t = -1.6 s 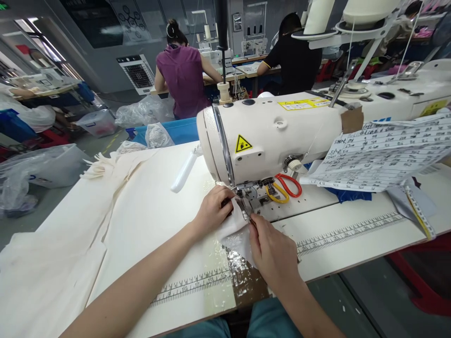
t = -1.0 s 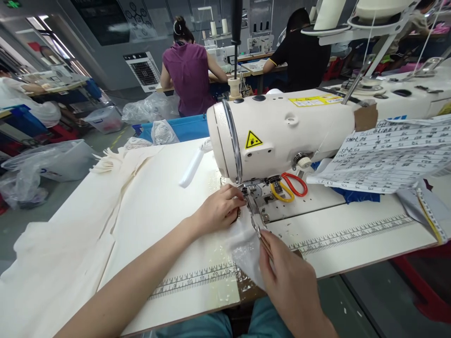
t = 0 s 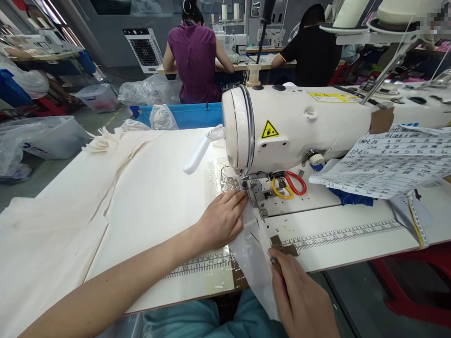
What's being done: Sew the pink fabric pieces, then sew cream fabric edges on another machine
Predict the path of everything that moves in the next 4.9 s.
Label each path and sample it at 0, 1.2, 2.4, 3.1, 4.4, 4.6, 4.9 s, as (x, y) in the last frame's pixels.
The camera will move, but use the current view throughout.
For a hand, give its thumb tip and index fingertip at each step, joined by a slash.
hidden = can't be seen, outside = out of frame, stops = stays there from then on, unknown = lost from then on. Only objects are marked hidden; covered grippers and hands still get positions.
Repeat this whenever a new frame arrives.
wooden-handled awl: (273, 260) (259, 236) (295, 244) (297, 244) (256, 241) (250, 236) (248, 232)
sheer cream fabric piece: (254, 253) (251, 240) (253, 227) (238, 192) (229, 173) stops
left hand: (243, 214)/(248, 197) (243, 219)/(251, 202) (248, 218)/(249, 200) (250, 223)/(250, 206) (244, 210)/(245, 201) stops
right hand: (276, 270)/(268, 250) (269, 241)/(258, 231) (288, 248)/(283, 236) (287, 245)/(284, 236) (249, 238)/(243, 223) (245, 230)/(240, 219) (245, 226)/(241, 215)

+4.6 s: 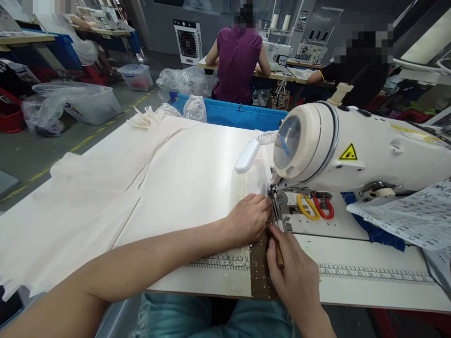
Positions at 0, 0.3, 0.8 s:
wooden-handled awl: (278, 248) (275, 243) (274, 215)
left hand: (267, 218)/(267, 211) (268, 218)/(268, 212) (265, 212)/(271, 202)
right hand: (273, 241)/(268, 228) (273, 237)/(269, 225) (271, 231)/(269, 217)

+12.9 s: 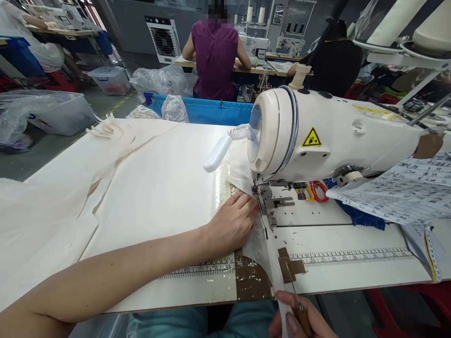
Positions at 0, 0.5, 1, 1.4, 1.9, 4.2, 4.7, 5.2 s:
sheer cream fabric piece: (261, 242) (267, 241) (253, 279) (260, 247) (258, 244) (267, 235) (265, 272) (261, 276)
left hand: (252, 219)/(257, 212) (252, 209)/(255, 203) (252, 195)/(252, 200) (250, 196)/(254, 200) (248, 196)/(255, 197) (243, 213)/(257, 203) (245, 206)/(255, 202) (248, 202)/(256, 201)

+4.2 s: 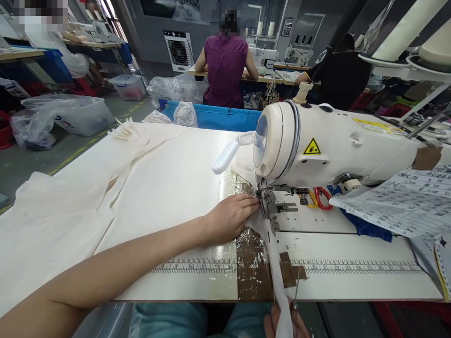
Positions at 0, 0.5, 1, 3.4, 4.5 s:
wooden-handled awl: hidden hidden hidden (260, 260) (273, 230)
sheer cream fabric piece: (269, 239) (266, 275) (262, 279) (239, 262) (251, 233)
left hand: (246, 217)/(261, 207) (249, 209)/(258, 206) (252, 206)/(259, 205) (258, 215)/(254, 209) (257, 197)/(256, 202)

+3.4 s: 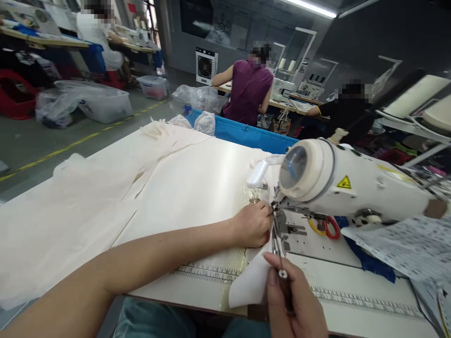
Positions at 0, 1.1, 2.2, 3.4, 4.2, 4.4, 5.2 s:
wooden-handled awl: (283, 274) (287, 249) (288, 251) (283, 239) (295, 296) (300, 317) (300, 292)
sheer cream fabric piece: (254, 274) (265, 248) (265, 248) (264, 246) (269, 289) (271, 284) (276, 286)
left hand: (270, 232)/(267, 225) (272, 214)/(270, 218) (271, 214)/(268, 217) (269, 212)/(269, 217) (271, 233)/(276, 229) (266, 236)/(277, 228) (269, 243)/(275, 224)
right hand: (270, 270)/(262, 257) (290, 250)/(283, 239) (292, 251)/(284, 239) (290, 248)/(281, 237) unknown

